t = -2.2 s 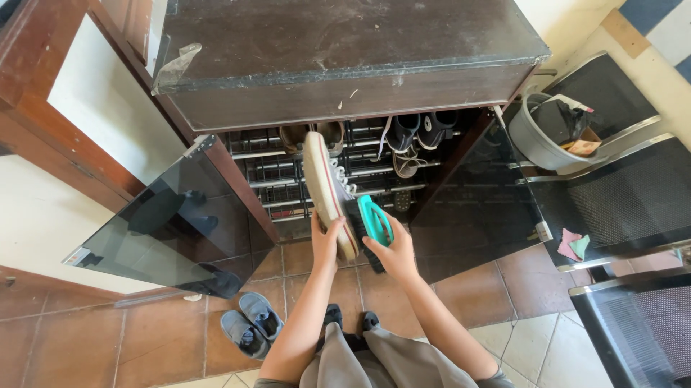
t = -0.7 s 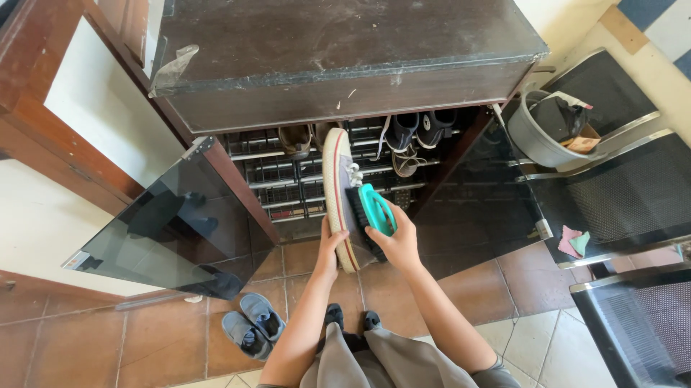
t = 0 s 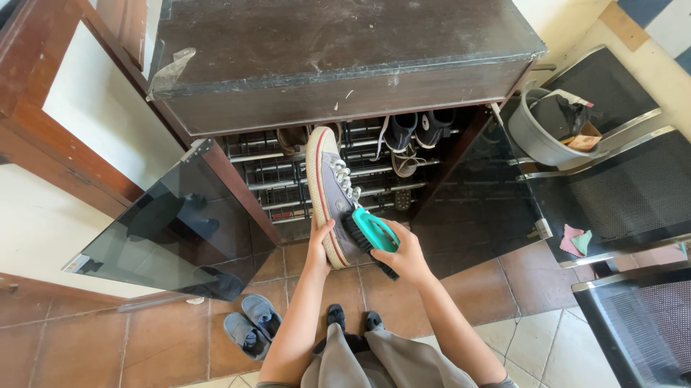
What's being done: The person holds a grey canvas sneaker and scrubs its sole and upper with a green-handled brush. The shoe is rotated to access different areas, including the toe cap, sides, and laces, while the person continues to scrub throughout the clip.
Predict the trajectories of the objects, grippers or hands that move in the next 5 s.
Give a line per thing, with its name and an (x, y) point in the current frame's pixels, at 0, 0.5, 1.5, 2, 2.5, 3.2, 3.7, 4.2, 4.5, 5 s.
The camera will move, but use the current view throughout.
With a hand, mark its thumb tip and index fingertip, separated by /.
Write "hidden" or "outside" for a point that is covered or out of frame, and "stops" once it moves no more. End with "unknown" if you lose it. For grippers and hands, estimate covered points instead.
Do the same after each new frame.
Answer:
grey canvas sneaker: (335, 199) (342, 203) (333, 203) (350, 218) (330, 201) (328, 201) (298, 195) (310, 213) (291, 213) (294, 217)
green-handled scrub brush: (373, 236) (379, 212) (383, 234) (392, 215) (375, 235) (371, 227) (364, 238) (376, 218) (374, 228) (377, 224)
left hand: (337, 216)/(320, 202) (352, 241)/(333, 212) (325, 219)/(338, 220) (338, 236)/(344, 231) (323, 217)/(314, 201) (324, 217)/(314, 207) (304, 211)/(296, 207) (316, 228)/(308, 240) (314, 220)/(299, 233) (323, 220)/(304, 230)
right hand: (371, 252)/(376, 219) (370, 226)/(384, 194) (377, 243)/(383, 212) (385, 218)/(397, 195) (368, 245)/(377, 219) (365, 240)/(374, 211) (359, 252)/(366, 221) (371, 229)/(383, 203) (362, 241)/(380, 216) (365, 233)/(385, 212)

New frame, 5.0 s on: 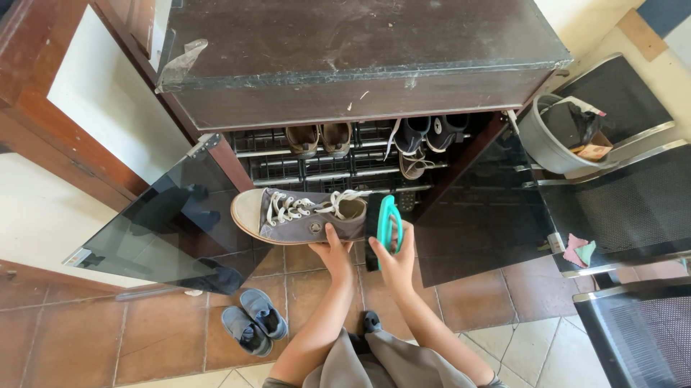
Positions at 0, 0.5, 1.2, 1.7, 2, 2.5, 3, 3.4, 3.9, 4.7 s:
grey canvas sneaker: (300, 217) (320, 210) (343, 216) (360, 228) (366, 236) (354, 220) (371, 240) (360, 225) stops
green-handled scrub brush: (384, 228) (398, 224) (384, 222) (402, 204) (416, 191) (394, 225) (432, 192) (402, 218) (412, 199) (408, 201)
left hand: (329, 222)/(309, 230) (338, 229)/(317, 223) (346, 247)/(334, 217) (356, 236)/(338, 207) (360, 243)/(343, 210) (349, 230)/(327, 203) (364, 247)/(349, 211) (357, 236)/(332, 204) (358, 242)/(340, 206) (364, 254)/(343, 217)
right hand: (372, 237)/(393, 217) (389, 225)/(402, 208) (376, 222)/(384, 209) (395, 205)/(407, 189) (407, 192)/(422, 175) (386, 226)/(400, 208) (420, 192)/(439, 173) (391, 231)/(408, 201) (403, 208)/(423, 184) (399, 208)/(416, 184)

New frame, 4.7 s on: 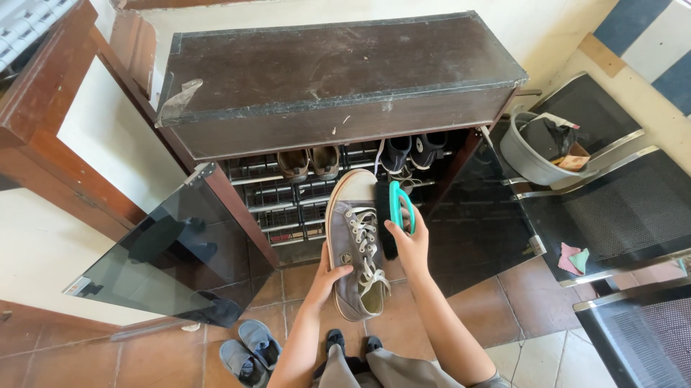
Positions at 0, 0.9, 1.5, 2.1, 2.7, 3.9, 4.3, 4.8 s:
grey canvas sneaker: (355, 245) (355, 250) (354, 252) (353, 248) (351, 244) (348, 239) (341, 238) (335, 235)
green-handled scrub brush: (395, 214) (392, 217) (385, 221) (377, 226) (381, 224) (388, 216) (380, 227) (373, 238)
left hand: (356, 268)/(336, 235) (354, 263)/(341, 230) (355, 260)/(340, 226) (345, 254)/(330, 225) (358, 263)/(328, 221) (371, 266)/(323, 222) (366, 259)/(313, 220) (358, 248)/(307, 218)
right hand: (386, 222)/(401, 198) (382, 227)/(396, 203) (375, 229)/(392, 203) (369, 235)/(383, 208) (370, 234)/(382, 206) (379, 226)/(393, 200) (370, 237)/(386, 210) (362, 249)/(378, 222)

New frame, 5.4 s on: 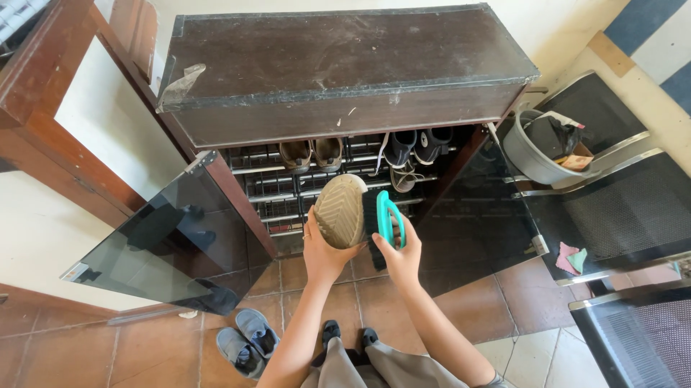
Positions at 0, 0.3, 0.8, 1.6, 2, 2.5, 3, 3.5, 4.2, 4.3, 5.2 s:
grey canvas sneaker: (341, 222) (350, 224) (341, 225) (342, 225) (352, 230) (343, 224) (335, 221) (336, 221) (337, 218) (329, 214) (317, 210)
green-handled scrub brush: (384, 225) (401, 208) (399, 212) (383, 227) (391, 222) (387, 230) (379, 237) (376, 237) (377, 234) (373, 240) (371, 245)
left hand: (366, 243)/(311, 204) (370, 252)/(324, 205) (363, 248)/(319, 204) (369, 233)/(315, 205) (375, 248)/(324, 209) (373, 241)/(313, 203) (362, 227)/(302, 202) (361, 225)/(303, 206) (365, 235)/(314, 214) (354, 231)/(310, 217) (343, 224)/(298, 214)
right hand: (375, 235)/(392, 209) (389, 217)/(408, 192) (388, 219)/(406, 195) (374, 236)/(390, 211) (379, 230)/(397, 206) (375, 238)/(392, 214) (370, 246)/(385, 221) (367, 247)/(383, 221) (369, 245)/(384, 220) (364, 249)/(380, 223) (361, 254)/(375, 227)

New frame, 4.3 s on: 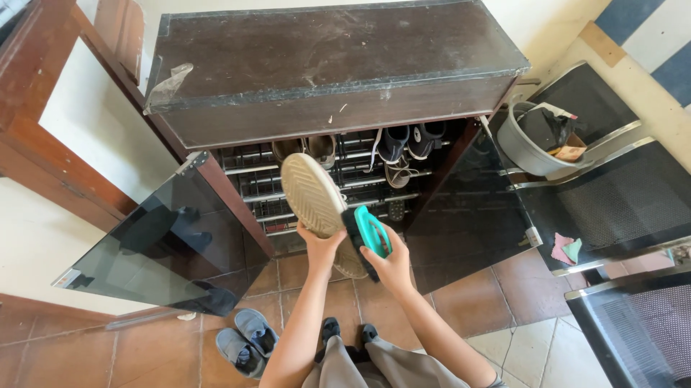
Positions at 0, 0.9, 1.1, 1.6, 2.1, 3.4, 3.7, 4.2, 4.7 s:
grey canvas sneaker: (323, 212) (311, 209) (334, 218) (338, 220) (308, 204) (335, 206) (340, 203) (345, 209) (334, 209)
green-handled scrub brush: (368, 237) (366, 242) (371, 230) (368, 229) (369, 246) (364, 215) (364, 206) (363, 189) (351, 205)
left hand: (349, 229)/(304, 216) (338, 222)/(292, 213) (354, 233)/(316, 214) (358, 240)/(321, 222) (336, 210)/(297, 216) (337, 224)/(322, 209) (345, 213)/(331, 205) (347, 221)/(335, 208) (331, 205)/(321, 197)
right hand: (359, 247)/(374, 220) (356, 252)/(370, 224) (363, 241)/(379, 216) (358, 239)/(372, 213) (358, 256)/(372, 230) (358, 228)/(369, 203) (355, 216)/(367, 193) (354, 197)/(368, 176) (341, 212)/(356, 190)

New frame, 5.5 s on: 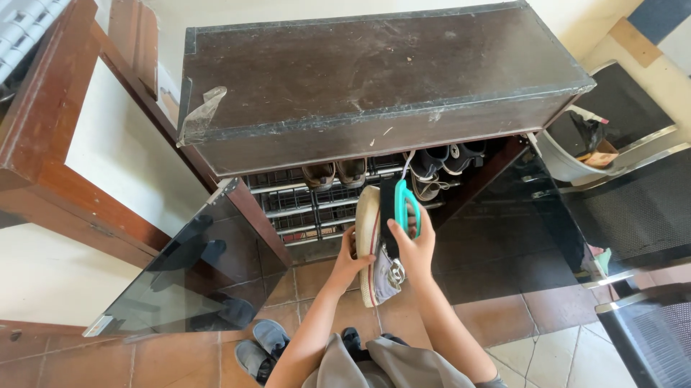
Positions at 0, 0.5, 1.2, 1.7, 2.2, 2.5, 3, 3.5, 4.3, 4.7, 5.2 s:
grey canvas sneaker: (375, 247) (364, 236) (367, 238) (370, 241) (363, 247) (363, 247) (359, 251) (364, 254) (361, 260) (358, 264) (354, 237)
green-handled scrub brush: (402, 213) (399, 216) (406, 209) (393, 218) (392, 220) (390, 220) (401, 215) (414, 209) (417, 213) (418, 213) (394, 238)
left hand: (381, 257)/(359, 225) (378, 254)/(343, 218) (382, 257)/(344, 217) (374, 244)/(351, 214) (370, 254)/(353, 208) (357, 239)/(353, 217) (337, 235)/(347, 236) (348, 223)/(355, 216) (352, 230)/(359, 219) (355, 233)/(355, 219) (332, 209)/(330, 208)
right hand: (390, 221)/(408, 200) (389, 227)/(407, 205) (398, 220)/(414, 197) (385, 227)/(402, 204) (381, 228)/(401, 206) (379, 228)/(398, 207) (392, 224)/(408, 202) (402, 216)/(419, 194) (405, 222)/(421, 200) (407, 221)/(422, 199) (385, 246)/(398, 226)

